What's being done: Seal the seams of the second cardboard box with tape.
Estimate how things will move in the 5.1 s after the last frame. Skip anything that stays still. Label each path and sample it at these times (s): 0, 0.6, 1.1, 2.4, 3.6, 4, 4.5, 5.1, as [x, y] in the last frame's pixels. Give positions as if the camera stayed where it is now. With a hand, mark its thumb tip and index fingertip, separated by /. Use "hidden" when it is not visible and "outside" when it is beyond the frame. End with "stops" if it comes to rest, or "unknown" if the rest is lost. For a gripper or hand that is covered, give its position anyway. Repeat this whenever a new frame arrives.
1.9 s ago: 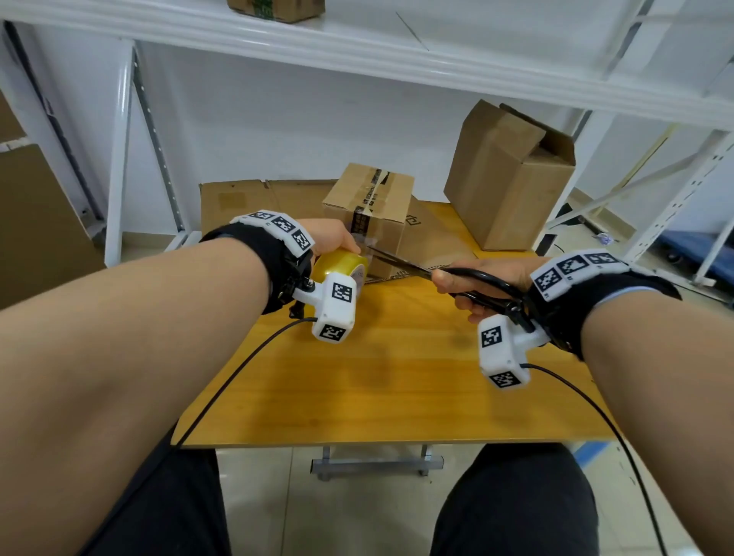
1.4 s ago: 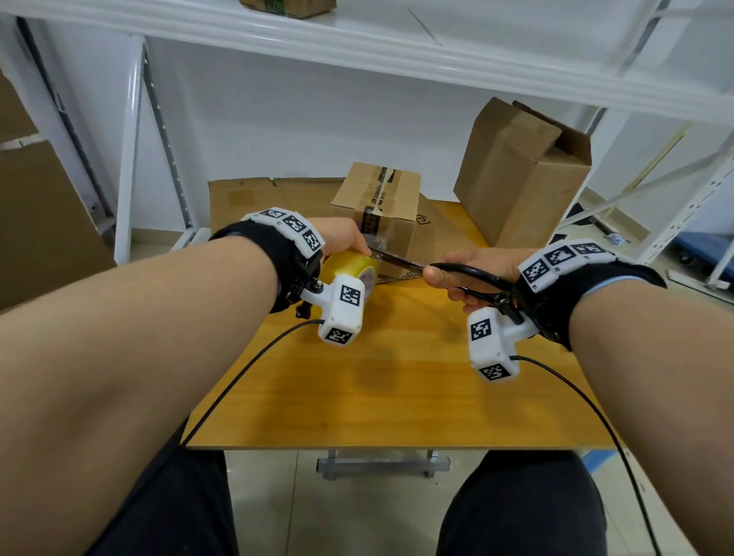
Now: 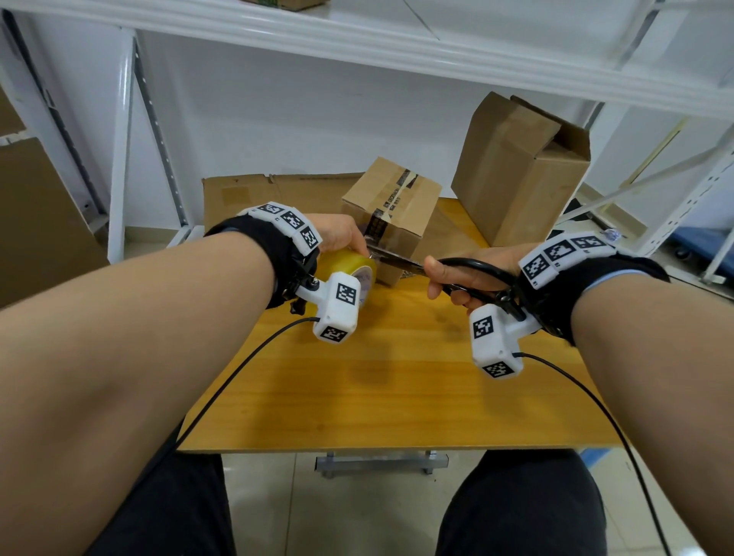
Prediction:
small cardboard box with black printed tape: [390, 216] [388, 215] [390, 211] [386, 216] [393, 219] [393, 219] [393, 219] [372, 169]
black-handled scissors: [429, 271] [435, 268] [437, 275] [434, 274] [432, 317] stops
yellow tape roll: [349, 273] [344, 272] [342, 272] [326, 279] [436, 314] [489, 275] [496, 271] [496, 271]
left hand: [371, 257]/[367, 266] [371, 258]/[367, 265] [369, 263]/[368, 268] [363, 270]/[360, 277] [417, 283]/[440, 264] [415, 200]/[436, 189] [349, 215]/[395, 177] [342, 159]/[342, 137]
right hand: [423, 268]/[431, 301] [431, 270]/[436, 297] [434, 280]/[431, 304] [420, 290]/[432, 287] [435, 280]/[436, 283] [481, 278]/[482, 269] [477, 267]/[477, 248] [426, 158]/[431, 163]

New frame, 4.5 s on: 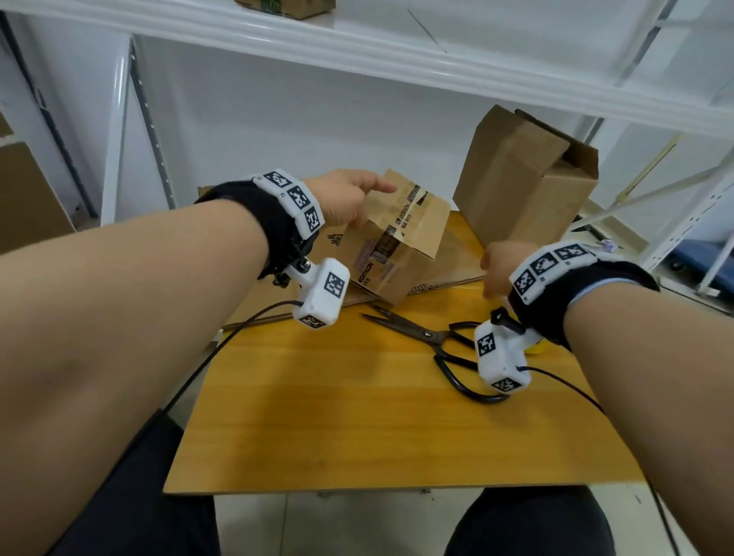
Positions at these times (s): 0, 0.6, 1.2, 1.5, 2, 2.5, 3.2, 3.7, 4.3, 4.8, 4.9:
small cardboard box with black printed tape: [396, 237] [386, 199] [384, 225] [393, 220] [396, 230] [394, 231] [399, 233] [401, 236] [391, 245] stops
left hand: [353, 234]/[401, 194] [347, 175]/[346, 151] [357, 186]/[364, 154] [369, 194]/[387, 167] [386, 192]/[396, 181] [380, 202]/[392, 180] [396, 180]/[398, 179] [393, 182]/[398, 183] [390, 179]/[398, 187] [400, 198]/[402, 192] [407, 199]/[400, 195]
right hand: [483, 288]/[483, 267] [434, 177]/[439, 182] [419, 179]/[424, 154] [421, 182]/[423, 159] [427, 186]/[426, 166] [428, 179]/[427, 164] [419, 184]/[420, 156] [412, 178]/[413, 172] [401, 182]/[428, 190] [410, 176]/[437, 190] [413, 175]/[435, 194]

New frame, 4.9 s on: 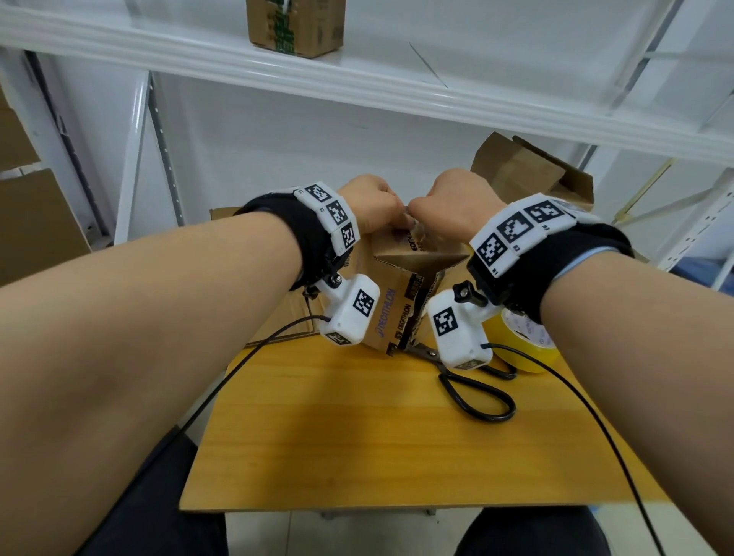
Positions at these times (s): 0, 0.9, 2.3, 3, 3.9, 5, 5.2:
small cardboard box with black printed tape: [403, 277] [402, 281] [406, 281] [395, 251] [349, 238] stops
left hand: [412, 224]/[405, 220] [399, 213]/[399, 216] [402, 215]/[407, 213] [357, 221]/[365, 207] [341, 250]/[359, 173] [355, 245]/[350, 172] [355, 244]/[351, 173]
right hand: [417, 202]/[438, 220] [413, 209]/[436, 217] [424, 207]/[425, 223] [411, 204]/[416, 190] [363, 193]/[353, 161] [351, 210]/[348, 211] [353, 207]/[347, 207]

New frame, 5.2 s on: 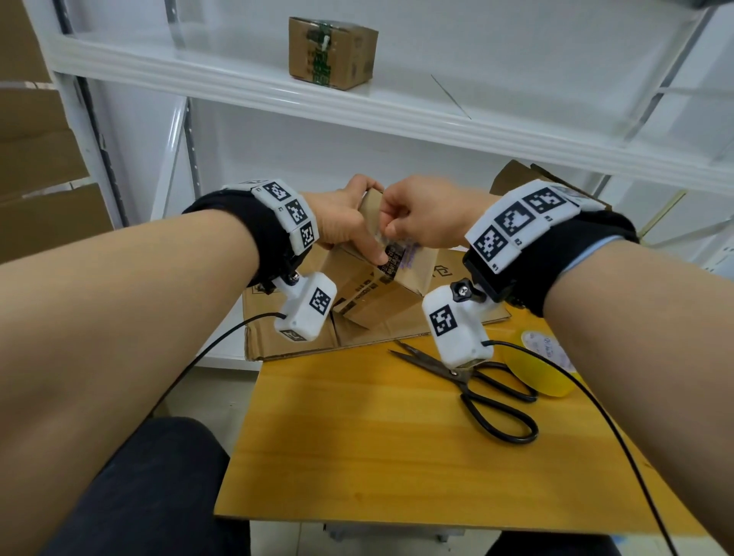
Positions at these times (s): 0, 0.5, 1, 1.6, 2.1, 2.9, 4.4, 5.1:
small cardboard box with black printed tape: [380, 264] [380, 258] [366, 261] [350, 263] [353, 266] [354, 264] [375, 201] [418, 169]
left hand: [388, 265]/[383, 198] [375, 267]/[381, 207] [367, 246]/[352, 202] [370, 240]/[339, 209] [357, 238]/[325, 210] [362, 239]/[327, 208] [385, 170]/[354, 181] [404, 238]/[372, 120]
right hand: [386, 230]/[381, 230] [405, 188]/[398, 181] [374, 260]/[392, 219] [360, 238]/[379, 212] [378, 223]/[395, 222] [352, 223]/[373, 254] [391, 275]/[409, 232] [443, 191]/[435, 195]

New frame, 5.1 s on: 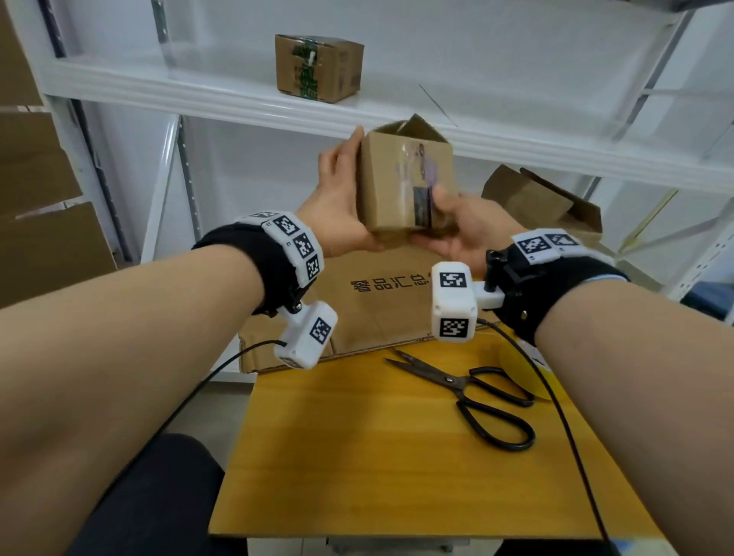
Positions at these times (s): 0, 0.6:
small cardboard box with black printed tape: [405, 179] [389, 292]
left hand: [393, 247]/[357, 132] [345, 249]/[342, 248]
right hand: [430, 199]/[423, 203] [453, 273]/[447, 275]

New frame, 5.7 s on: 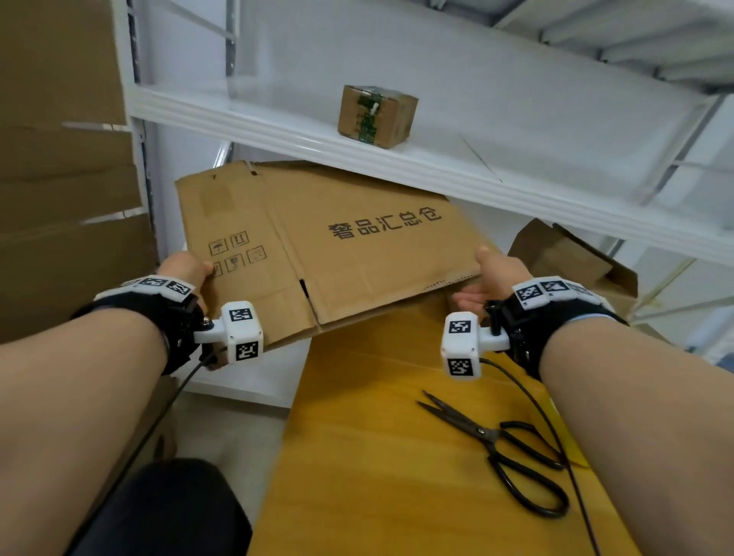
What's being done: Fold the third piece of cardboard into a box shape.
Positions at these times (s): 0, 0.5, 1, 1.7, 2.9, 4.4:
large cardboard carton with Chinese lettering: [333, 246] [357, 266] [366, 306] [408, 299] [388, 216] [397, 213]
right hand: [474, 252]/[470, 267] [542, 264]/[548, 286] [542, 272]/[550, 292] [515, 237]/[512, 255] [584, 151]/[571, 132] [591, 122]/[584, 113]

